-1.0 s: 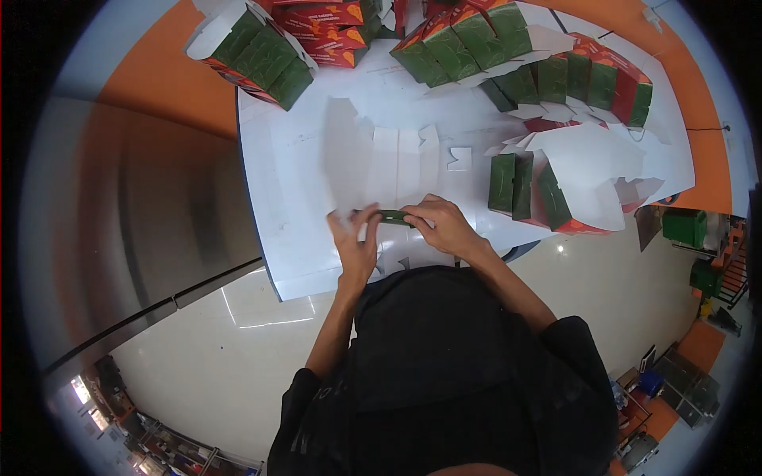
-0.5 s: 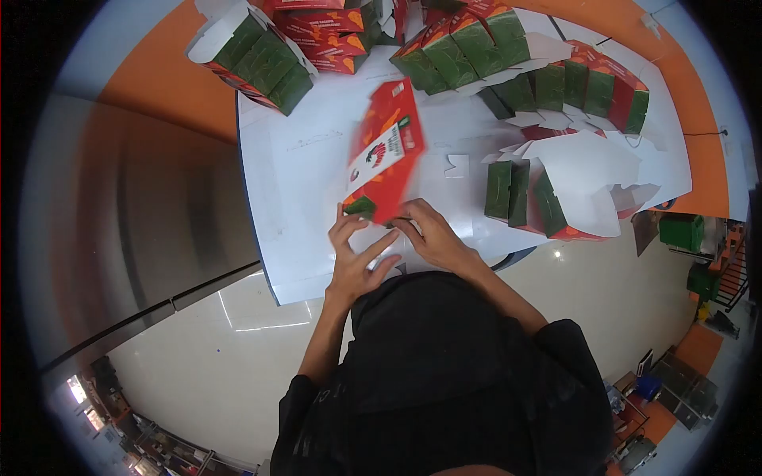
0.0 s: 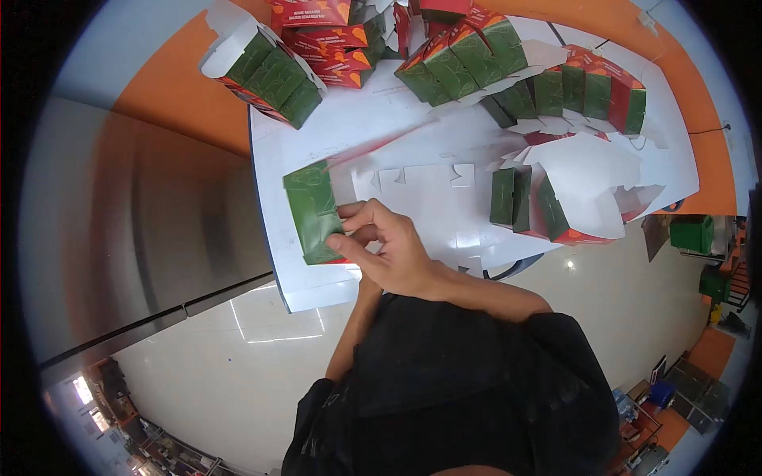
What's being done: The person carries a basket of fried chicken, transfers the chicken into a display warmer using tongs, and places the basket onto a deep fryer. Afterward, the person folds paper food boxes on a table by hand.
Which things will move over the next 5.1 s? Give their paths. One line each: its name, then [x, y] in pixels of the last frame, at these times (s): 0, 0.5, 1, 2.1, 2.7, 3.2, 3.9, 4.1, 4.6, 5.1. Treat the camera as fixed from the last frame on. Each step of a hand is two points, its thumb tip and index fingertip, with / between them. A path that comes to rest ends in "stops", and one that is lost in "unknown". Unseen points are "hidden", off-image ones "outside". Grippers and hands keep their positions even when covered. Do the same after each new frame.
red and green paper food box with white inside: [339, 202] [369, 168] [389, 163] [382, 191] [383, 195] [369, 200] [232, 34] [230, 42] stops
flat white paper box blank with green flaps: [425, 212] [425, 212] [425, 212] [425, 212] [425, 212] [425, 212] [425, 212] [425, 212] [425, 212] [350, 267]
left hand: [407, 250]/[379, 219] [376, 243]/[370, 221] [361, 231]/[347, 206] [379, 239]/[378, 234] [378, 246]/[376, 241] [377, 244]/[373, 238] [241, 45]/[235, 44] [237, 54]/[217, 34] [357, 244]/[316, 219] [318, 238]/[306, 232]
right hand: [336, 241]/[346, 231] [397, 253]/[368, 218] [410, 218]/[403, 211] [415, 251]/[406, 239] [399, 216]/[393, 200] [395, 238]/[376, 227] [448, 235]/[452, 201] [448, 234]/[454, 198] [450, 243]/[458, 208] [452, 208]/[460, 198]

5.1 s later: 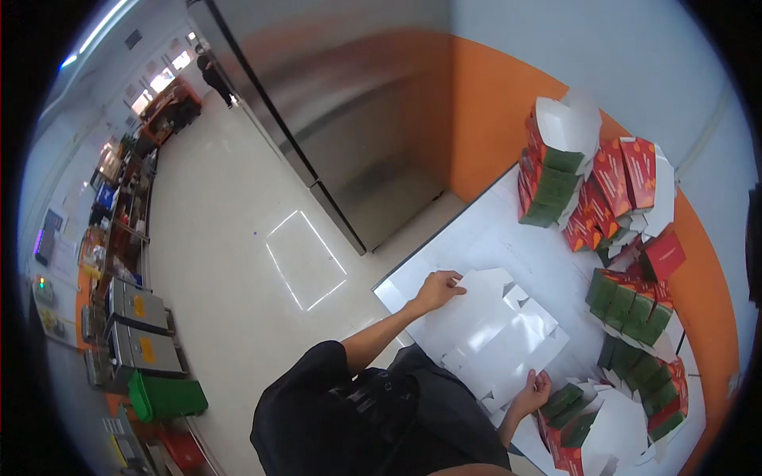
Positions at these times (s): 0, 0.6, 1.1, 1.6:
flat white paper box blank with green flaps: [491, 333] [498, 337] [523, 330] [525, 336]
left hand: [463, 290]/[459, 277] [472, 396]/[519, 364] [498, 358]/[498, 353] [511, 358]/[511, 357]
right hand: [532, 372]/[541, 372] [549, 364]/[559, 359] [529, 395]/[545, 373] [530, 376]/[543, 367]

